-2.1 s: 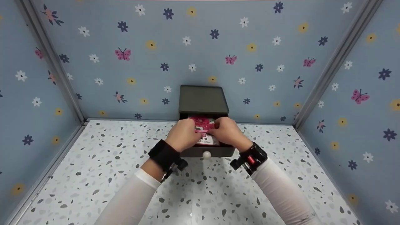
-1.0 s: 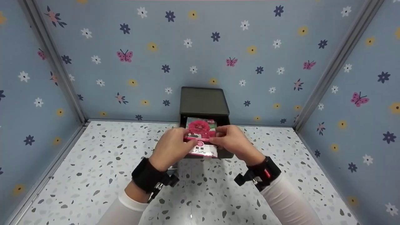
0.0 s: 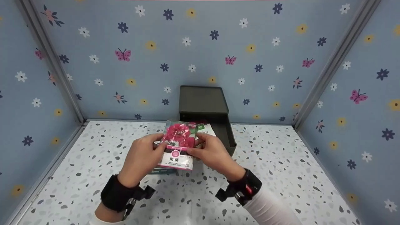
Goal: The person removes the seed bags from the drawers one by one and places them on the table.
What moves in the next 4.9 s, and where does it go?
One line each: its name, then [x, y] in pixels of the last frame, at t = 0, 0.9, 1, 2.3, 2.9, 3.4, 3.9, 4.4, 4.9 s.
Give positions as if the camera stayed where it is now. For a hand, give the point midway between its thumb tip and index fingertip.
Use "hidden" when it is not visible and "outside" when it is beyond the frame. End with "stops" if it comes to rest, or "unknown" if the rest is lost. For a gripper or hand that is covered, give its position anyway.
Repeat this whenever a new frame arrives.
red flower seed bag: [178, 145] [148, 146] [146, 146] [144, 154] [147, 157] [145, 159] [141, 158] [137, 157] [134, 156]
left hand: [161, 136] [131, 135] [130, 135] [129, 146] [131, 151] [129, 153] [125, 152] [121, 152] [118, 150]
right hand: [186, 139] [156, 144] [155, 144] [149, 152] [152, 158] [151, 161] [148, 163] [143, 162] [140, 161]

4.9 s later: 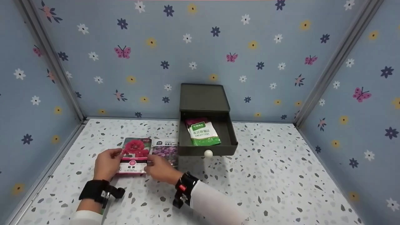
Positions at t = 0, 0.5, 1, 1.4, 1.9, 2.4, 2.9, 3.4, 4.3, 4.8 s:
red flower seed bag: [134, 156] [137, 155] [139, 154] [140, 155] [144, 158] stops
left hand: [118, 148] [120, 148] [121, 149] [123, 150] [125, 142] [139, 130] [162, 124] [183, 124] [196, 135] [194, 139]
right hand: [140, 159] [141, 160] [140, 162] [138, 163] [138, 156] [159, 147] [191, 131] [209, 123] [210, 134] [211, 135]

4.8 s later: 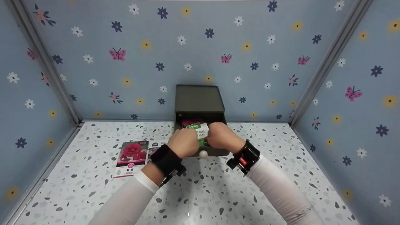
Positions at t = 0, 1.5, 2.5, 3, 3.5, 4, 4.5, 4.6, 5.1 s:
green and white seed bag: [199, 132] [198, 129] [196, 130] [192, 131] [185, 131] [173, 132] [161, 133] [159, 133] [149, 133]
left hand: [189, 140] [186, 129] [181, 124] [175, 125] [168, 127] [157, 128] [144, 130] [142, 130] [132, 130]
right hand: [206, 136] [206, 131] [203, 134] [196, 131] [193, 128] [182, 128] [170, 130] [168, 130] [158, 130]

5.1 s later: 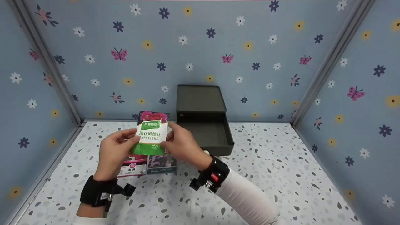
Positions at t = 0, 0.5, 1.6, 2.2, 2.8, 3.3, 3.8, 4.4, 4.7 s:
green and white seed bag: [151, 133] [143, 135] [128, 146] [115, 151] [107, 155] [107, 156] [108, 157] [103, 159] [103, 159]
left hand: [134, 130] [125, 133] [112, 143] [97, 149] [89, 153] [86, 153] [87, 154] [101, 143] [123, 133]
right hand: [160, 130] [147, 140] [140, 155] [133, 164] [132, 168] [133, 168] [141, 166] [164, 172] [178, 168]

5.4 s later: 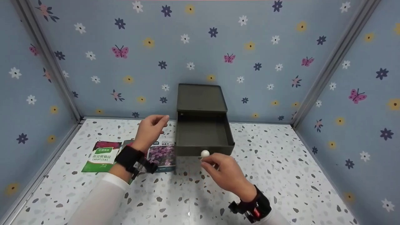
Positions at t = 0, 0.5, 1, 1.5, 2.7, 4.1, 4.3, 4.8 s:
dark green drawer with white knob: [204, 137] [204, 137] [204, 137] [204, 138] [203, 132] [201, 120] stops
left hand: [164, 114] [175, 107] [174, 109] [172, 109] [170, 108] [173, 109] stops
right hand: [197, 161] [202, 158] [202, 155] [200, 154] [199, 144] [198, 121] stops

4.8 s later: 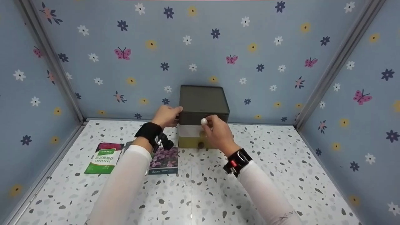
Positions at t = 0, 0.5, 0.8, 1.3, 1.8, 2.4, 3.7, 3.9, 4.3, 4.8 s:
white drawer with yellow knob: [196, 131] [196, 131] [196, 131] [196, 131] [198, 132] [201, 134] [203, 140] [203, 142] [203, 144] [203, 147]
right hand: [200, 120] [200, 119] [201, 123] [198, 130] [199, 131] [199, 135] [199, 148] [200, 150] [200, 154] [200, 159]

